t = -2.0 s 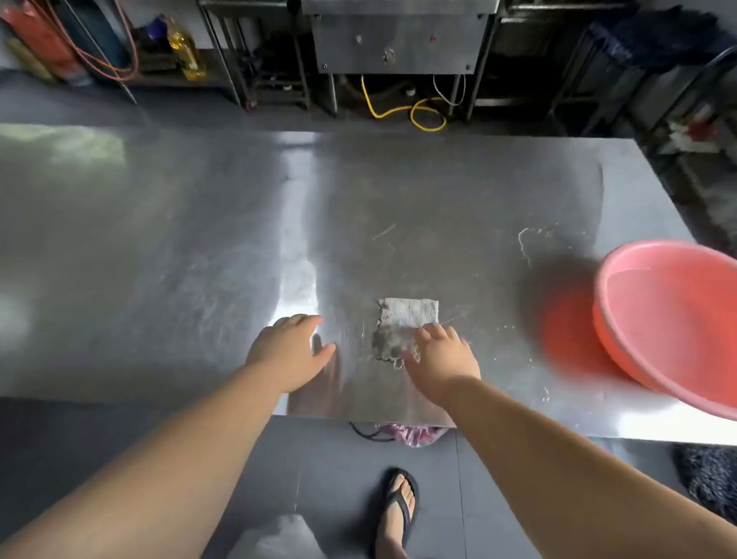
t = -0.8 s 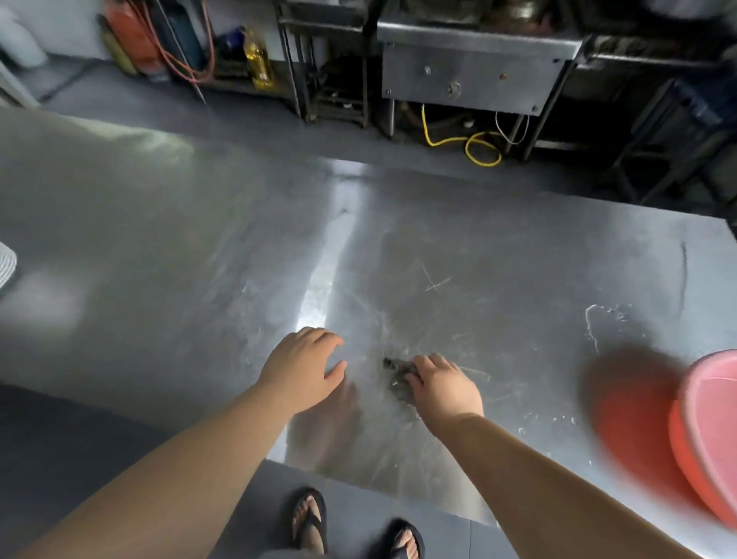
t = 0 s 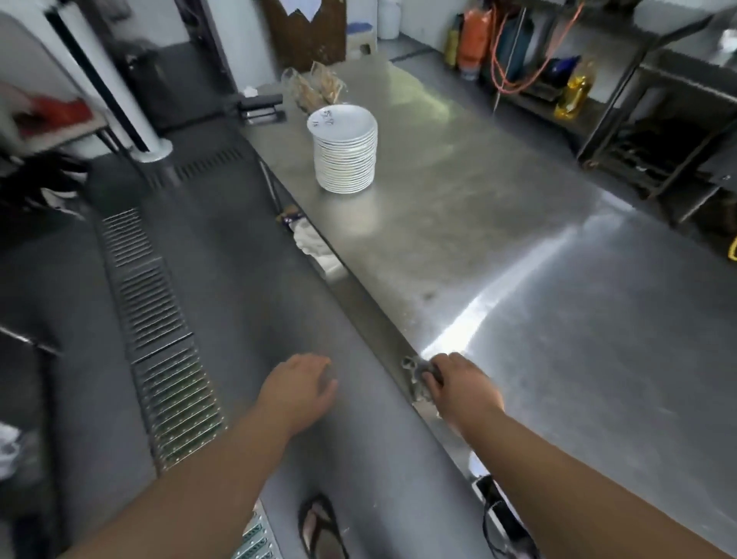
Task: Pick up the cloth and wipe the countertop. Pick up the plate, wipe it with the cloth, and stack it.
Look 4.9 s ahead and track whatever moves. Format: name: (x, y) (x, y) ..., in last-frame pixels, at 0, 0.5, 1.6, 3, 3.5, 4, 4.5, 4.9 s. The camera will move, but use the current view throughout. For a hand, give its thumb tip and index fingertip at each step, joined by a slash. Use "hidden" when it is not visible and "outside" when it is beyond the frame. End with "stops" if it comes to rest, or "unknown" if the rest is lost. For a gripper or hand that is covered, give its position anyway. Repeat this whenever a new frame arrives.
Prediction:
grey cloth: (419, 378) (285, 319) (305, 193) (357, 134) (344, 125) (345, 96) (380, 88) (398, 113)
white plate with black calligraphy: (342, 122) (342, 122) (342, 122) (339, 121) (338, 121) (340, 110) (377, 99) (387, 118)
left hand: (336, 377)/(329, 359) (199, 342)/(195, 334) (251, 192)/(251, 190) (323, 120)/(315, 124) (321, 112)/(319, 112) (320, 115)/(334, 100) (343, 104)/(369, 96) (359, 118)/(383, 111)
right hand: (424, 368)/(433, 372) (287, 320)/(297, 324) (306, 190)/(315, 199) (364, 133)/(359, 140) (354, 128)/(347, 127) (345, 101)/(352, 102) (339, 104)/(388, 90) (360, 133)/(407, 116)

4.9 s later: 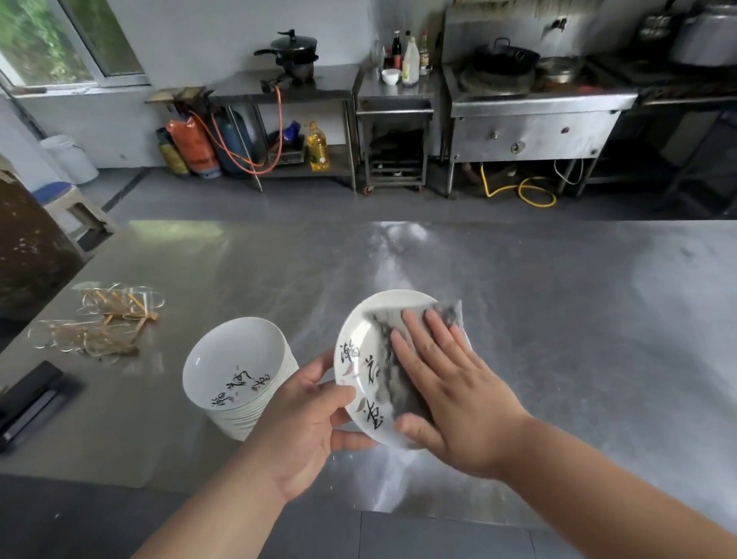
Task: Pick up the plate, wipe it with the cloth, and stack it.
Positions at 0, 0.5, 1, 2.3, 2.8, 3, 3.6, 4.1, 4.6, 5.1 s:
grey cloth: (412, 352) (421, 351) (405, 291) (431, 264) (422, 298) (421, 319) (444, 280) (428, 309) (426, 303) (454, 345)
white plate with black calligraphy: (401, 368) (376, 331) (379, 341) (382, 308) (377, 311) (376, 296) (384, 285) (370, 294) (377, 308) (393, 368)
left hand: (361, 396)/(370, 356) (327, 360)/(343, 327) (332, 365)/(354, 340) (331, 331)/(351, 295) (341, 342)/(351, 305) (342, 333)/(353, 290) (335, 315)/(347, 287) (337, 338)/(353, 294) (332, 347)/(357, 311) (324, 383)/(360, 367)
right hand: (394, 420)/(397, 334) (399, 426)/(408, 338) (377, 347)/(394, 276) (371, 332)/(387, 250) (395, 340)/(420, 274) (364, 364)/(405, 301) (409, 322)/(431, 260) (391, 359)/(418, 291) (407, 332)/(427, 278) (460, 321)/(481, 342)

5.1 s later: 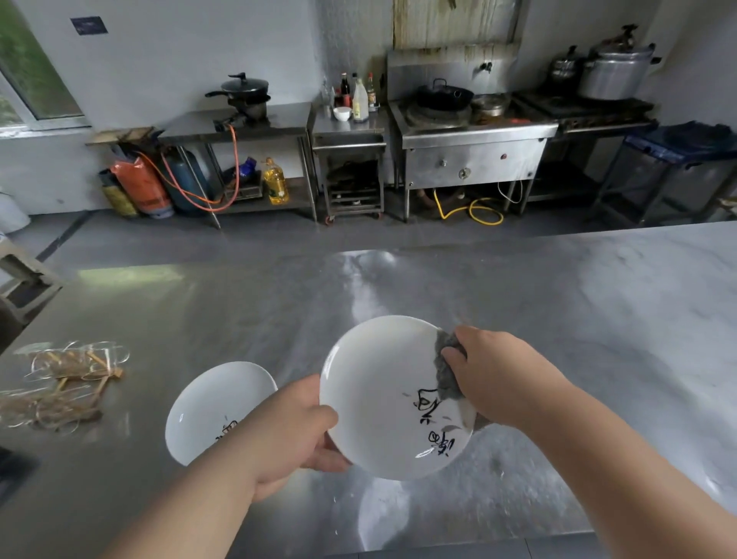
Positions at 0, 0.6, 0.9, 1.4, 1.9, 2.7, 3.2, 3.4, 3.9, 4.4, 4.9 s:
grey cloth: (450, 367) (453, 341) (444, 342) (393, 348) (390, 352) (383, 330) (386, 329) (411, 350) (402, 308) (414, 311) (416, 329)
white plate with black calligraphy: (398, 396) (383, 345) (371, 362) (371, 372) (366, 373) (384, 395) (384, 390) (365, 353) (396, 390) (373, 345) (365, 326)
left hand: (332, 420)/(366, 400) (283, 331)/(336, 341) (329, 367)/(327, 315) (344, 368)/(356, 323) (338, 373)/(350, 326) (356, 397)/(366, 347) (350, 390)/(361, 337) (329, 374)/(333, 317) (349, 369)/(370, 336) (337, 355)/(358, 317) (349, 353)/(365, 313)
right hand: (452, 342)/(475, 361) (474, 328)/(443, 320) (460, 343)/(435, 313) (359, 447)/(366, 336) (350, 465)/(354, 349) (375, 352)/(372, 290) (383, 356)/(376, 287) (419, 366)/(425, 308) (416, 322)/(390, 283) (415, 321)/(417, 274) (415, 340)/(432, 290)

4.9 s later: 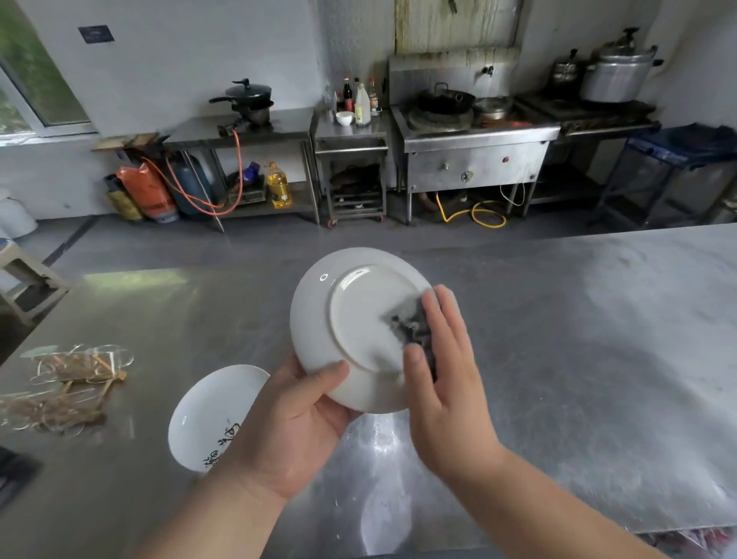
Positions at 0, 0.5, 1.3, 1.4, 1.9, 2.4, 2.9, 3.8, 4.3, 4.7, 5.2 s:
grey cloth: (416, 332) (418, 351) (433, 336) (458, 314) (521, 470) (508, 454) (481, 436) (349, 418) (284, 421) (284, 431) (293, 388)
white plate with black calligraphy: (364, 328) (368, 327) (387, 342) (395, 359) (428, 443) (443, 434) (435, 436) (424, 446) stops
white plate with black calligraphy: (220, 417) (220, 417) (220, 417) (220, 417) (220, 417) (220, 417) (220, 417) (220, 417) (227, 416) (230, 417) (230, 367)
left hand: (349, 356)/(365, 316) (333, 327)/(356, 305) (349, 340)/(375, 314) (346, 356)/(373, 331) (377, 414)/(373, 449) (395, 408)/(387, 418) (392, 433)/(396, 427) (289, 405)/(292, 408) (179, 413)/(172, 422) (188, 415)/(180, 428) (179, 367)/(179, 373)
right hand: (414, 343)/(432, 293) (360, 404)/(409, 330) (440, 350)/(429, 303) (457, 325)/(437, 312) (474, 414)/(492, 448) (482, 409)/(484, 418) (470, 427)/(467, 414) (337, 405)/(342, 398) (273, 404)/(284, 403) (275, 405)/(276, 404) (291, 353)/(283, 351)

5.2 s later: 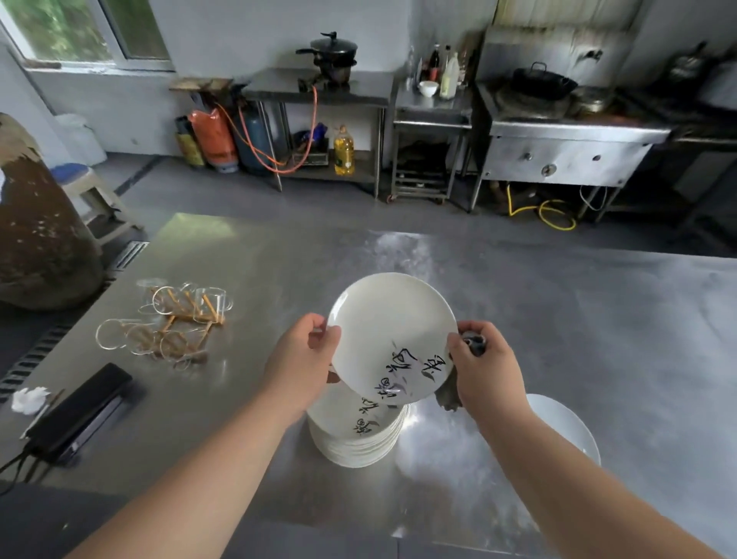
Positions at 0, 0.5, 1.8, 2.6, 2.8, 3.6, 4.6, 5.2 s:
grey cloth: (458, 372) (607, 266) (569, 309) (581, 312) (614, 290) (601, 263) (581, 344) (581, 333)
white plate with black calligraphy: (391, 338) (473, 298) (581, 275) (545, 253) (563, 256) (596, 346) (604, 438) (627, 436)
left hand: (334, 328)/(336, 334) (417, 323)/(423, 293) (512, 305)/(532, 266) (482, 296)/(506, 253) (507, 294)/(518, 251) (521, 333)/(550, 303) (534, 388)/(575, 337) (543, 372)/(578, 365)
right hand: (454, 335)/(452, 332) (651, 244)/(623, 217) (550, 433)/(522, 303) (541, 406)/(540, 300) (561, 372)/(572, 278) (577, 349)/(546, 255) (573, 326)/(580, 307) (598, 317)/(584, 314)

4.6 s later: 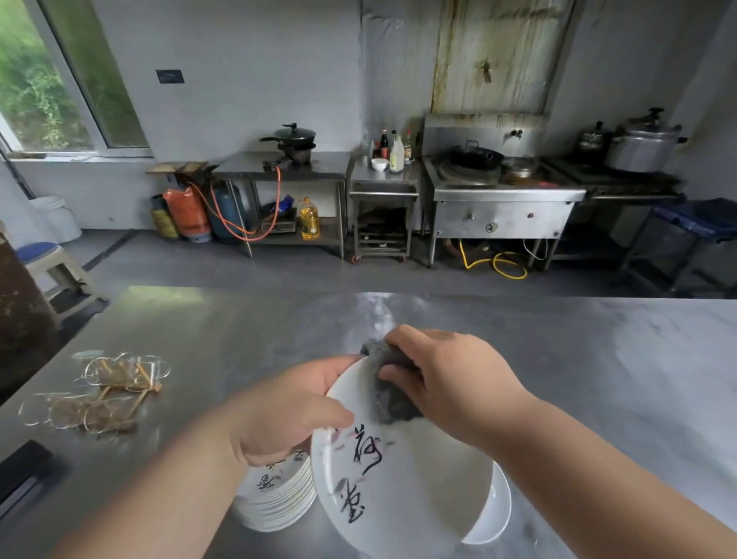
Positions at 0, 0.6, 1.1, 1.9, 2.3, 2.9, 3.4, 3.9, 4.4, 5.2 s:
grey cloth: (391, 380) (387, 371) (449, 367) (431, 357) (444, 332) (423, 336) (410, 374) (414, 391) (411, 343) (437, 388)
white plate with black calligraphy: (401, 459) (422, 456) (376, 360) (389, 377) (388, 371) (386, 355) (374, 353) (375, 346) (407, 406) (386, 384)
left hand: (351, 421)/(391, 375) (365, 407)/(394, 398) (327, 384)/(340, 366) (330, 350)/(370, 375) (345, 372)/(361, 345) (351, 348)/(368, 326) (333, 345)/(352, 321) (334, 338)/(352, 315) (384, 383)/(400, 366) (351, 383)/(365, 353)
right hand: (381, 365)/(394, 350) (388, 356)/(399, 355) (464, 372)/(444, 339) (438, 327)/(429, 325) (469, 310)/(452, 288) (380, 373)/(426, 296) (380, 429)/(393, 344) (379, 467)/(394, 359) (376, 402)/(364, 318) (437, 385)/(441, 322)

